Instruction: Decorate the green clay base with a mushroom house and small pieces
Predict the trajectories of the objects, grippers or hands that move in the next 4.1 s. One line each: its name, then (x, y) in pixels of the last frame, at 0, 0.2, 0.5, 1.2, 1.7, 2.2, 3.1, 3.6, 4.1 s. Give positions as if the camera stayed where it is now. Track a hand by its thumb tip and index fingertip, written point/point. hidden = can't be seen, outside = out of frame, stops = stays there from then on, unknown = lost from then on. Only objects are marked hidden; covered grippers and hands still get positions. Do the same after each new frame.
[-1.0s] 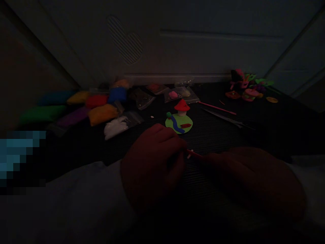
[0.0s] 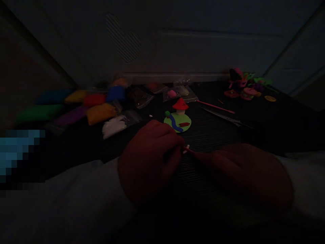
pink plastic sculpting knife: (196, 155) (199, 155) (198, 152) (200, 154) (200, 156) (231, 113) (248, 115) stops
small white clay offcut: (188, 146) (188, 146) (188, 146) (186, 149) (184, 151) (184, 139) (121, 104) hidden hidden
tiny white clay lump: (150, 116) (150, 116) (150, 116) (150, 116) (150, 116) (150, 116) (150, 116) (147, 111) (145, 108)
left hand: (180, 147)/(186, 147) (181, 147)/(187, 147) (181, 146)/(186, 145) (185, 146)/(187, 144) (185, 144)/(184, 144) (184, 137)/(186, 140) (121, 113)/(124, 111) (151, 116)/(152, 116) (149, 110)/(153, 105)
right hand: (214, 173)/(196, 157) (214, 169)/(196, 154) (214, 167)/(195, 152) (227, 159)/(204, 155) (226, 163)/(204, 158) (242, 117)/(233, 111) (218, 145)/(205, 139) (207, 155)/(193, 152) (207, 154)/(191, 151)

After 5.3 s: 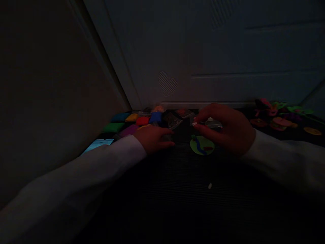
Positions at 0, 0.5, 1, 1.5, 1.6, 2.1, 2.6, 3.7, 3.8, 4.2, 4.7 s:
tiny white clay lump: (194, 123) (181, 138) hidden hidden hidden hidden hidden hidden hidden hidden hidden
bag of white clay: hidden (163, 145) (165, 148) (167, 153) (172, 144) (176, 140) (175, 142) (173, 140) stops
left hand: (174, 142)/(173, 134) (171, 142)/(174, 134) (177, 138)/(179, 124) (176, 127)/(178, 118) (180, 129)/(181, 119) (183, 141)/(183, 136) (180, 130)/(180, 129) (177, 147)/(171, 142) (178, 149)/(172, 142) (177, 144)/(174, 139) (177, 141)/(174, 136)
right hand: (197, 128)/(196, 124) (184, 141)/(181, 138) (181, 147)/(180, 146) (183, 153)/(178, 150) (184, 139)/(183, 140) (186, 134)/(182, 126) (187, 132)/(185, 134) (219, 191)/(208, 184) (217, 187)/(209, 185) (222, 188)/(210, 179) (230, 194)/(208, 175)

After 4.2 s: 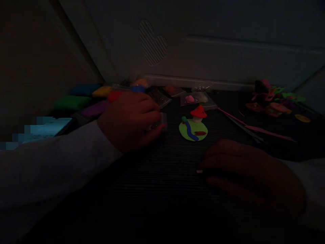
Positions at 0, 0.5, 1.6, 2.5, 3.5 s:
left hand: (163, 129)/(159, 122) (163, 125)/(159, 118) (164, 124)/(160, 118) (162, 123)/(159, 119) (161, 120)/(161, 119)
right hand: (213, 181)/(199, 170) (220, 186)/(198, 166) (219, 179)/(198, 166) (214, 187)/(196, 169) (204, 161)/(197, 161)

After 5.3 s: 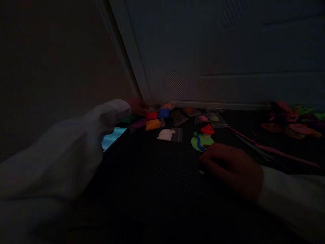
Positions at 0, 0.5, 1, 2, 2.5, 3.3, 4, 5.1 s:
bag of red clay: (152, 115) (155, 114) (161, 111) (193, 98) (196, 93) (195, 93) (198, 99) (201, 101)
right hand: (207, 160)/(200, 162) (206, 161)/(200, 162) (207, 158)/(201, 159) (208, 101)/(208, 104) (211, 103)/(213, 109) (206, 115)/(208, 115) (204, 110)/(209, 116) (206, 110)/(209, 115)

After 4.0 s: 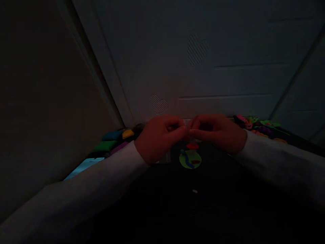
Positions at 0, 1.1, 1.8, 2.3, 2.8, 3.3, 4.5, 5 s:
left hand: (187, 129)/(186, 136) (190, 130)/(188, 139) (190, 132)/(190, 140) (191, 133)/(189, 144) (192, 135)/(190, 146) (194, 139)/(192, 151) (184, 136)/(186, 117) (182, 138)/(186, 121)
right hand: (188, 132)/(193, 136) (190, 132)/(193, 135) (192, 132)/(191, 133) (192, 132)/(192, 135) (195, 135)/(191, 134) (194, 136)/(193, 139) (201, 120)/(206, 119) (204, 127)/(197, 128)

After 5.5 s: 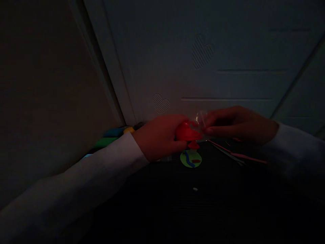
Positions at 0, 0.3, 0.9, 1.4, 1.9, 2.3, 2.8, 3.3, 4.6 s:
bag of red clay: (189, 130) (188, 131) (189, 132) (189, 131) (189, 130) (184, 131) (179, 131) (179, 131) (170, 123)
small pinch of red clay: hidden hidden hidden hidden hidden hidden (210, 115) (204, 129) (214, 130)
left hand: (188, 142)/(190, 128) (189, 145)/(193, 133) (187, 143)/(192, 129) (191, 142)/(189, 130) (195, 142)/(188, 134) (191, 145)/(187, 134) (182, 143)/(182, 131) (184, 143)/(184, 132) (175, 133)/(173, 124)
right hand: (207, 134)/(204, 133) (208, 130)/(196, 136) (204, 139)/(193, 136) (201, 140)/(193, 138) (199, 139)/(196, 139) (201, 139)/(196, 137) (212, 116)/(206, 115) (205, 133)/(201, 131) (211, 134)/(217, 139)

